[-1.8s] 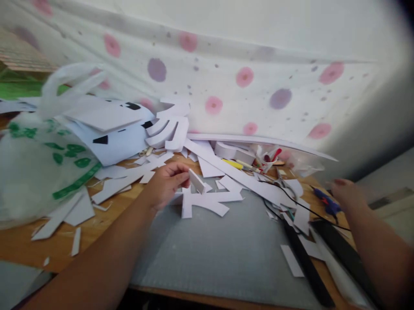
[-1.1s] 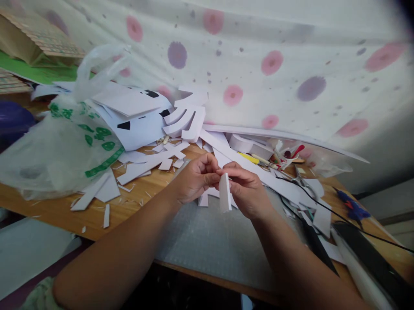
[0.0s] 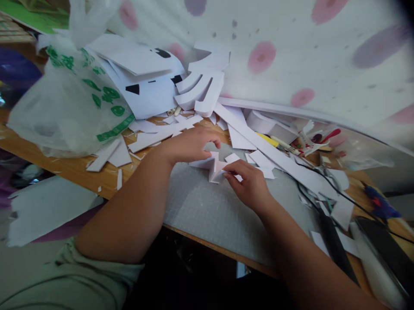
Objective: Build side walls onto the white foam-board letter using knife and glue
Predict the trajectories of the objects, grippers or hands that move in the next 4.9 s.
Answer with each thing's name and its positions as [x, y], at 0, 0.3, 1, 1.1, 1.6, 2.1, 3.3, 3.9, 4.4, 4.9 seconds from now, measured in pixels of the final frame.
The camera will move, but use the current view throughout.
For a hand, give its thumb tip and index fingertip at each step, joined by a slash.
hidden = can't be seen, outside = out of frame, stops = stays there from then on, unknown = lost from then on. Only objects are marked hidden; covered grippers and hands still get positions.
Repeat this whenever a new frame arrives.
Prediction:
left hand: [209, 154]/[220, 151] [208, 170]/[223, 154] [208, 169]/[217, 157] [209, 170]/[218, 158] [209, 170]/[218, 159] [210, 171]/[219, 160] [211, 171]/[217, 160] [210, 170]/[217, 161] [211, 173]/[217, 162] [215, 170]/[219, 160]
right hand: [227, 174]/[222, 174] [225, 174]/[221, 174] [223, 174]/[218, 175] [222, 174]/[218, 175] [222, 175]/[219, 175] [223, 175]/[219, 175] [222, 178]/[219, 175] [219, 178]/[218, 179] [218, 179]/[218, 180] [221, 174]/[218, 176]

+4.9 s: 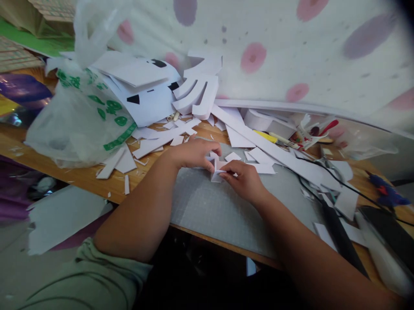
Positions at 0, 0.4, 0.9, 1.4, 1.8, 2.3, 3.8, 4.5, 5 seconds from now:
white foam-board letter: [230, 161] [230, 161] [234, 168] [219, 193] [229, 188] [225, 187] stops
small white foam-board rectangle: [219, 175] [220, 175] [247, 151] [259, 141] hidden hidden [244, 149] [226, 165] [220, 164]
left hand: [215, 169]/[218, 160] [214, 168]/[218, 159] [209, 165]/[210, 149] [197, 162]/[193, 162] [218, 153]/[221, 156] [215, 141]/[218, 132] [232, 146]/[229, 145] [215, 143]/[212, 146] [212, 154]/[211, 154]
right hand: [221, 173]/[219, 175] [220, 173]/[219, 176] [256, 152]/[251, 151] [272, 153]/[266, 154] [250, 178]/[246, 181] [243, 179]/[243, 179] [253, 160]/[255, 135] [239, 166]/[229, 162] [232, 165]/[224, 163]

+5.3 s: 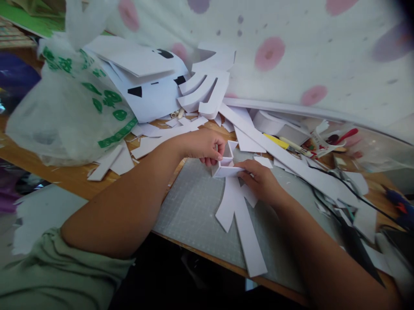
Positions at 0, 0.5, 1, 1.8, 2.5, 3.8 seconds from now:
left hand: [222, 160]/[220, 159] [222, 161]/[220, 159] [221, 161]/[220, 159] [213, 173]/[213, 169] [212, 172]/[212, 169] [229, 166]/[222, 163]

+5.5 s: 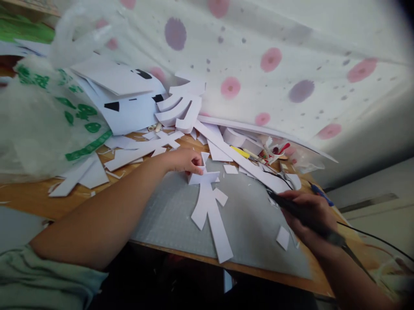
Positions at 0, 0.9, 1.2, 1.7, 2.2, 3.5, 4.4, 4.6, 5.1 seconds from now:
small white foam-board rectangle: [204, 178] [197, 179] [197, 179] [196, 179] [199, 180] [230, 180] [259, 198] [256, 196] [254, 196]
black utility knife: hidden [225, 173] [224, 174] [223, 173] [229, 162] [261, 165] [399, 277] [376, 276] [306, 236]
left hand: [202, 174]/[197, 172] [203, 175]/[198, 174] [203, 175]/[199, 173] [202, 175]/[199, 173] [203, 175]/[200, 172] [222, 164]/[216, 172] [257, 193]/[248, 195] [250, 192]/[242, 194] [248, 194]/[239, 197]

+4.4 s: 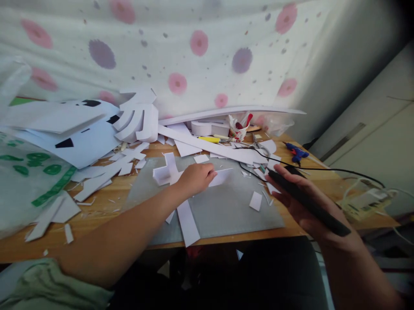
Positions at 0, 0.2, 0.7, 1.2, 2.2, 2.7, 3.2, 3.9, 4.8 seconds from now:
black utility knife: [305, 201] [290, 208] [254, 196] [247, 191] [230, 191] [228, 192] [227, 192] [225, 196] [225, 199]
right hand: [298, 217]/[287, 177] [318, 215]/[280, 180] [252, 190]/[262, 161] [243, 194]/[243, 170] [231, 201]/[225, 179] [231, 202]/[223, 181] [230, 204]/[223, 181] [231, 208]/[222, 186] [229, 208]/[220, 188]

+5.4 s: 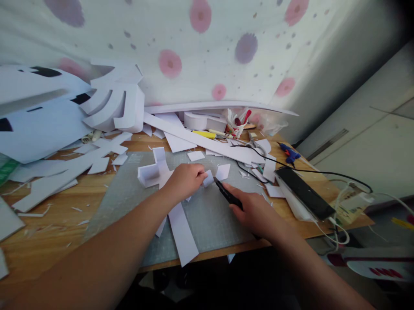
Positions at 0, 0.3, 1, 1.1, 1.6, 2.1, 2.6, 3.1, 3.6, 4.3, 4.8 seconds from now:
small white foam-board rectangle: [208, 178] [207, 171] [206, 150] [202, 151] [202, 156] [200, 153] [202, 156] [203, 158] [205, 161] [195, 153] [208, 157]
black utility knife: [229, 196] [232, 192] [233, 162] [226, 152] [231, 144] [218, 163] [220, 161] [221, 159] [224, 156] [223, 153] [229, 149]
left hand: [206, 174]/[202, 182] [205, 165]/[201, 172] [203, 154]/[195, 155] [203, 155]/[197, 151] [206, 155]/[203, 145] [202, 154]/[200, 144] [204, 154]/[202, 145] [205, 156]/[203, 145] [206, 157]/[205, 147] [198, 152]/[182, 148] [208, 165]/[201, 158]
right hand: [234, 206]/[224, 183] [235, 200]/[225, 180] [217, 155]/[223, 150] [211, 146]/[217, 141] [217, 154]/[219, 149] [219, 165]/[222, 166] [221, 161]/[223, 163] [222, 158]/[224, 161] [223, 157]/[224, 159] [205, 157]/[206, 155] [213, 155]/[210, 152]

